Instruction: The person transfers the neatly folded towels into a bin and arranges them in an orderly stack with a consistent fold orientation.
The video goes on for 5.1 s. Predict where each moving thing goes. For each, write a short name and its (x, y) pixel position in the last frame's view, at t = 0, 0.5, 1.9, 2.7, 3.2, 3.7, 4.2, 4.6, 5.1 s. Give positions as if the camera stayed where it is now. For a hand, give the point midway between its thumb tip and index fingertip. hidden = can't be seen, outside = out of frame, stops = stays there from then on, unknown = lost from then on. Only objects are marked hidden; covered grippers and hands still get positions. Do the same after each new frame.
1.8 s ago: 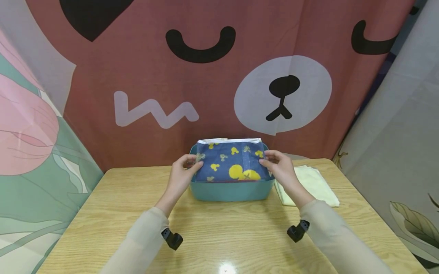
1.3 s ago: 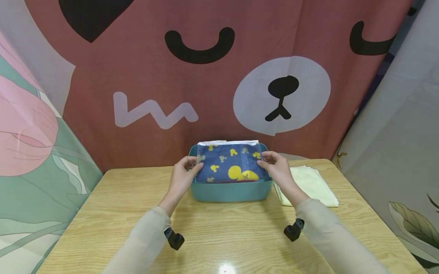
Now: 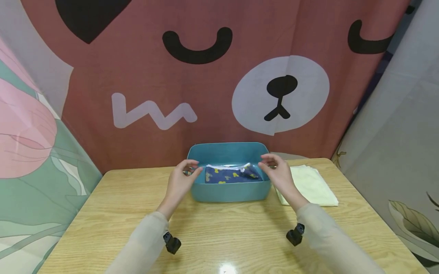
left hand: (203, 166) (206, 170) (234, 182) (256, 192) (272, 199) (283, 202) (291, 197) (292, 191) (289, 189)
right hand: (262, 161) (273, 163) (308, 176) (325, 185) (333, 187) (335, 185) (333, 183) stops

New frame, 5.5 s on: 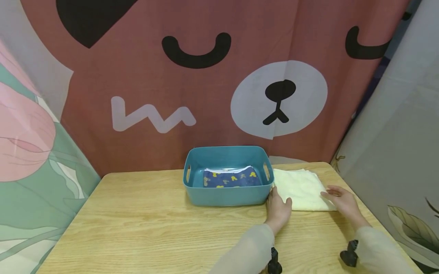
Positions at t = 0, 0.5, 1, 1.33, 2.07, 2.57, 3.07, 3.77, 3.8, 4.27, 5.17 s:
pale yellow folded towel: (303, 190) (304, 194) (305, 196) (307, 198) (316, 202) (319, 206) (319, 209) (308, 219) (307, 219) (294, 221) (275, 226)
left hand: (285, 192) (284, 194) (287, 198) (290, 199) (299, 204) (300, 210) (299, 215) (285, 227) (284, 227) (269, 230) (245, 235)
right hand: (328, 190) (326, 194) (326, 195) (331, 197) (342, 201) (347, 204) unknown

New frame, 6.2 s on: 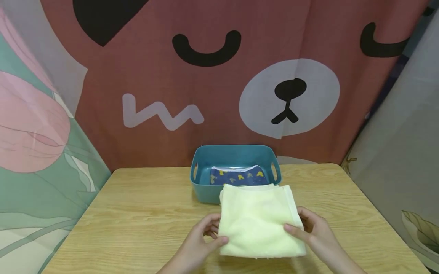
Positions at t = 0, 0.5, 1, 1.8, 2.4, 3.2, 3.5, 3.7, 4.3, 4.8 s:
pale yellow folded towel: (260, 221) (253, 214) (252, 205) (249, 192) (246, 181) (245, 170) (244, 167) (243, 166) (243, 163) (241, 163)
left hand: (231, 229) (224, 221) (222, 213) (221, 199) (219, 186) (219, 174) (218, 172) (218, 171) (219, 166) (218, 165)
right hand: (286, 219) (281, 210) (279, 202) (275, 191) (271, 180) (269, 168) (268, 166) (267, 165) (266, 161) (263, 159)

